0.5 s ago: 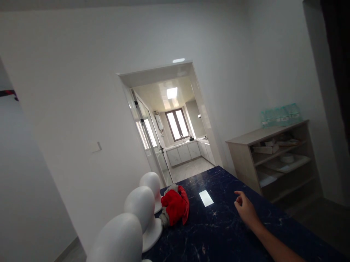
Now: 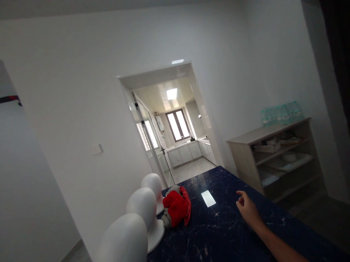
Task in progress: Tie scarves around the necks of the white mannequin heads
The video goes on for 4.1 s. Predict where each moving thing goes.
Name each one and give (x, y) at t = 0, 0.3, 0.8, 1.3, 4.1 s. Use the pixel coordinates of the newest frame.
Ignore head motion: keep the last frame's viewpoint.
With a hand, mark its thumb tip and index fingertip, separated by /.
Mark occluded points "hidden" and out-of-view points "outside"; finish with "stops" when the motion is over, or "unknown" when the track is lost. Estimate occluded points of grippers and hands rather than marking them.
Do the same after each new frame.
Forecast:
white mannequin head: (160, 227) (178, 216) (202, 203) (199, 205) (195, 205)
dark red scarf: (176, 207) (176, 207) (176, 207) (176, 207) (168, 261)

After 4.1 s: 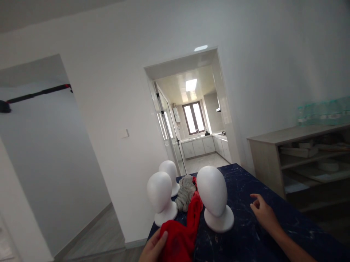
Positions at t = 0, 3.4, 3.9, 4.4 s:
dark red scarf: (180, 237) (277, 225) (234, 235) (225, 202)
right hand: (251, 203)/(250, 197) (268, 198)/(273, 201) (233, 240)/(227, 220) (237, 241)/(234, 235)

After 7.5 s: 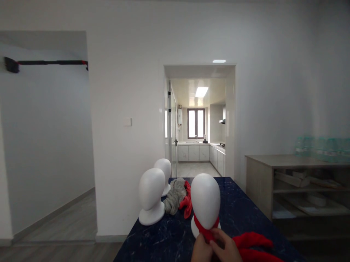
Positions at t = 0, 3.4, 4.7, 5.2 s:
white mannequin head: (206, 204) (205, 203) (236, 166) (228, 177)
dark red scarf: (211, 233) (209, 226) (233, 179) (229, 191)
left hand: (217, 243)/(216, 234) (200, 248)/(196, 210) unknown

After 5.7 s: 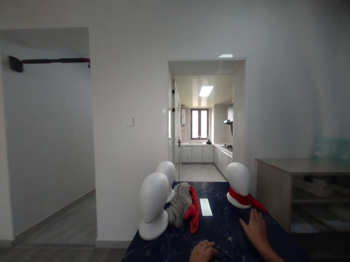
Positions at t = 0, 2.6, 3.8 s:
grey scarf: (179, 204) (179, 204) (172, 231)
left hand: outside/(220, 256) (188, 261)/(187, 233) (166, 251)/(159, 231)
right hand: (241, 218)/(250, 210) (249, 232)/(247, 227) (249, 232)/(248, 228)

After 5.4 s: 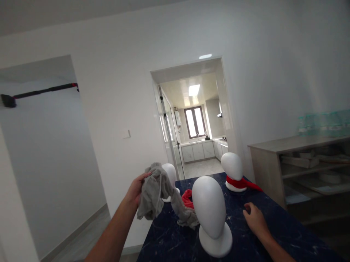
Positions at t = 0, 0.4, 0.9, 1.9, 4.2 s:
grey scarf: (163, 200) (164, 244) (161, 246) (166, 253) (221, 171)
right hand: (245, 209)/(244, 206) (245, 209)/(244, 207) (245, 209)/(245, 207) (222, 221)/(221, 202) (268, 175)/(262, 180)

